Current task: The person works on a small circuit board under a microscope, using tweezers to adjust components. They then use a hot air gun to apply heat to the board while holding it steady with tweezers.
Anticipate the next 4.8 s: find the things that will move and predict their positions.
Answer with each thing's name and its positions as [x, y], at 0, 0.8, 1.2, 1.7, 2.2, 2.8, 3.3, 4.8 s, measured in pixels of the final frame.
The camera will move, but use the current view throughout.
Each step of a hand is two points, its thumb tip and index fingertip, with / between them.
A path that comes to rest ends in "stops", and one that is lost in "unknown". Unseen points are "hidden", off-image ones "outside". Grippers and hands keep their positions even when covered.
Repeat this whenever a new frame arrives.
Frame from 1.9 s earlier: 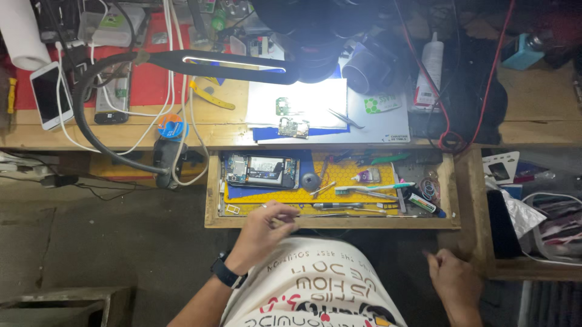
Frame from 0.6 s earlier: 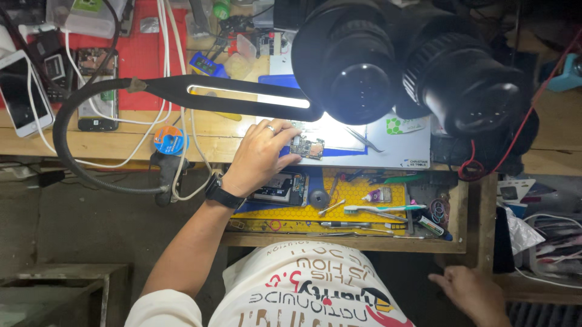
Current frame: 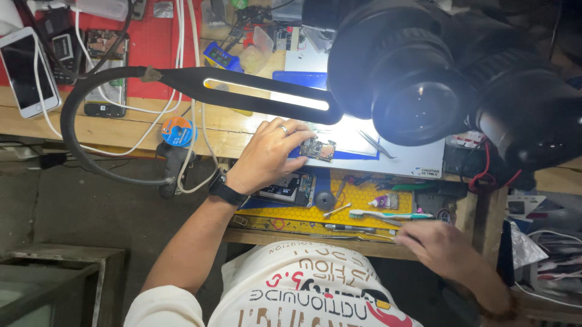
small phone circuit board: [317, 149] [314, 151] [303, 150] [301, 148] [299, 149] [304, 134] [305, 130] [304, 127]
curved metal tweezers: [375, 144] [375, 144] [349, 119] [350, 117] hidden hidden [358, 132] [362, 196]
left hand: [304, 162]/[311, 136] [301, 162]/[303, 144] [291, 162]/[290, 143] [289, 161]/[287, 144] [286, 161]/[285, 147] [295, 147]/[291, 131] [299, 142]/[295, 129] [298, 139]/[293, 121]
right hand: [397, 241]/[402, 234] [351, 146]/[354, 150] [342, 123]/[341, 125] [341, 120]/[342, 120] [325, 132]/[333, 121] [332, 116]/[331, 109] [351, 133]/[360, 122] [368, 201]/[369, 195]

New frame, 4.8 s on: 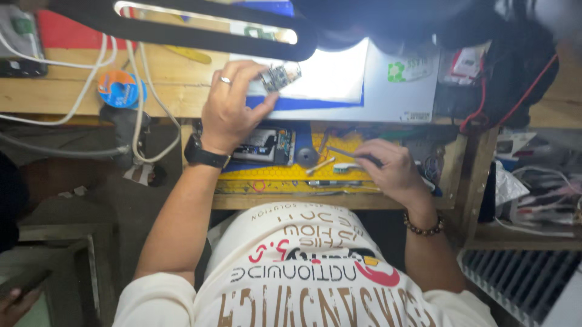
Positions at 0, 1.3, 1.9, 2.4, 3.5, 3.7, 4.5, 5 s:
small phone circuit board: [280, 75] [289, 72] [286, 73] [287, 73] [289, 87] [287, 82] stops
curved metal tweezers: [350, 155] [386, 168] [374, 169] [378, 189] stops
slim metal blade tool: hidden hidden hidden hidden [389, 167] [412, 154] [385, 133] [367, 123]
white and teal toothbrush: [356, 166] [356, 166] [356, 166] [392, 168] [368, 180] stops
left hand: [274, 92]/[264, 68] [278, 89]/[268, 67] [278, 89]/[268, 66] [278, 90]/[268, 68] [283, 103]/[275, 75] [281, 102]/[273, 72] [279, 99]/[271, 71] [280, 97]/[275, 73]
right hand: [358, 161]/[359, 154] [405, 171]/[407, 165] [381, 177]/[382, 169] [379, 176]/[380, 170] [388, 172]/[391, 163] [398, 159]/[404, 146] [394, 146]/[387, 125] [371, 138]/[370, 136]

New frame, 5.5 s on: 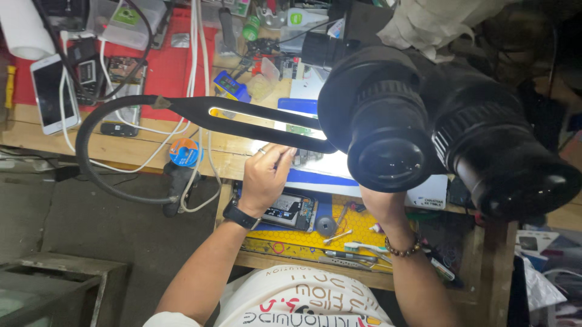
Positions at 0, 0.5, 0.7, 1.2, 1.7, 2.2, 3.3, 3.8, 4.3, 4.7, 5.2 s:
small phone circuit board: [306, 155] [308, 155] [307, 156] [307, 156] [305, 156] [307, 155] [307, 155] [307, 155] [304, 159] [320, 161] [313, 160]
slim metal blade tool: [366, 181] [357, 165] [353, 159] [356, 160] [355, 162] [355, 161] [357, 163] [358, 163] [361, 162] [364, 162] [368, 161]
left hand: [292, 151]/[294, 150] [289, 147]/[290, 149] [289, 148]/[289, 150] [287, 148]/[289, 148] [287, 149]/[288, 148] [292, 155]/[289, 150] [292, 156]/[289, 149] [292, 156]/[289, 149] [292, 145]/[293, 141] [324, 144]/[320, 142] [323, 177]/[305, 154]
right hand: [359, 163]/[359, 157] [355, 165]/[357, 158] [354, 166]/[358, 159] [354, 165]/[358, 158] [352, 166]/[357, 158] [354, 166]/[358, 158] [355, 166]/[358, 157] [355, 165]/[359, 156] [358, 164]/[361, 161] [371, 161]/[377, 157] [363, 160]/[369, 155]

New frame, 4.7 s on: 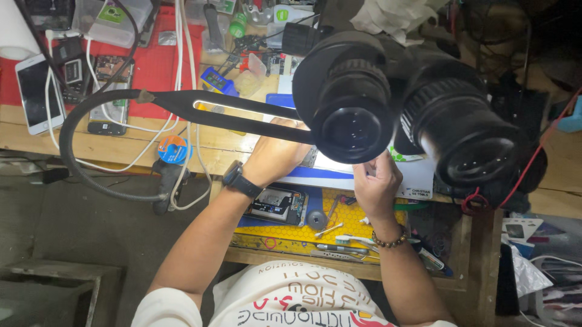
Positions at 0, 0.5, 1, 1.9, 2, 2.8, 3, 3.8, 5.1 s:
small phone circuit board: [307, 157] [301, 157] [303, 148] [289, 149] [287, 149] hidden hidden hidden hidden
slim metal blade tool: [345, 159] [350, 159] [340, 154] [319, 145] [325, 146] [361, 150] [370, 151] [408, 168] [413, 169]
left hand: [311, 140]/[307, 139] [310, 173]/[292, 151] [297, 161]/[293, 141] [281, 162]/[278, 144] [278, 161]/[274, 144] [311, 146]/[308, 140] [310, 142]/[307, 139] [305, 139]/[302, 138] [313, 140]/[306, 127]
right hand: [357, 157]/[363, 153] [350, 156]/[354, 150] [348, 149]/[352, 146] [320, 140]/[326, 140] [316, 140]/[321, 141] [372, 162]/[373, 154] [368, 160]/[372, 148] [372, 163]/[374, 155] [368, 163]/[371, 155]

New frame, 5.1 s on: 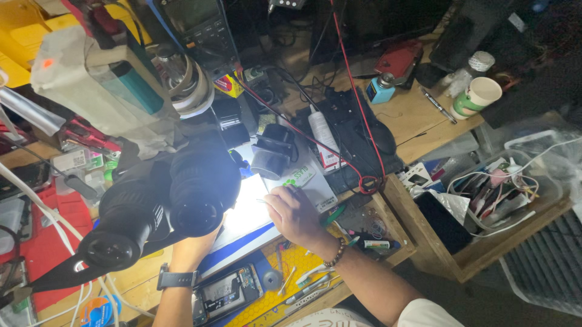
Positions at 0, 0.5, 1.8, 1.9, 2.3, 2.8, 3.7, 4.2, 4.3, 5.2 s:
slim metal blade tool: [264, 201] [263, 201] [258, 200] [251, 202] [257, 215] stops
left hand: [223, 215]/[213, 208] [225, 216]/[213, 209] [219, 201]/[211, 198] [214, 210]/[205, 206] [207, 245]/[207, 242] [186, 277]/[191, 262] [7, 275]/[15, 265] [31, 191]/[31, 183] [31, 185]/[31, 174] [72, 171]/[31, 159]
right hand: [267, 205]/[264, 199] [267, 208]/[264, 200] [264, 203]/[261, 196] [256, 205]/[252, 198] [209, 258]/[201, 247] [205, 247]/[204, 243] [216, 237]/[219, 234] [216, 236]/[214, 232] stops

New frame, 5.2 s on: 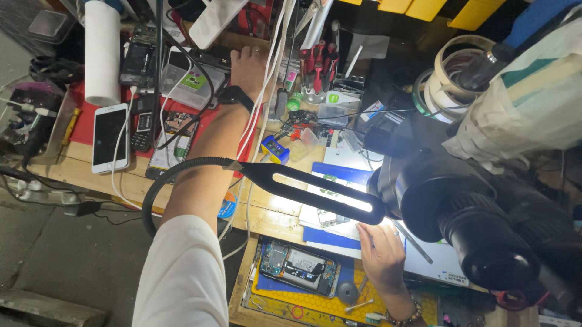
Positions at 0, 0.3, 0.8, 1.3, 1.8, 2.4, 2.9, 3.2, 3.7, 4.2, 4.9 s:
small clear plastic box: hidden [277, 61] [238, 86] [216, 166] [293, 237] [340, 250] [353, 258] [356, 261] [359, 259] [359, 258] [361, 266]
left hand: [280, 87]/[267, 58] [276, 78]/[271, 36] [249, 99]/[224, 62] [236, 158]/[180, 142] [303, 256]/[272, 221] [346, 259]/[334, 234] [359, 272]/[343, 237] stops
right hand: [360, 227]/[363, 225] [361, 228]/[364, 226] [360, 230]/[364, 228] [358, 229]/[360, 228] [349, 241]/[351, 238] [345, 271]/[347, 266] [366, 254]/[373, 254] [379, 250]/[383, 247] [360, 266]/[367, 261] [359, 264]/[364, 258] [371, 283]/[376, 273]

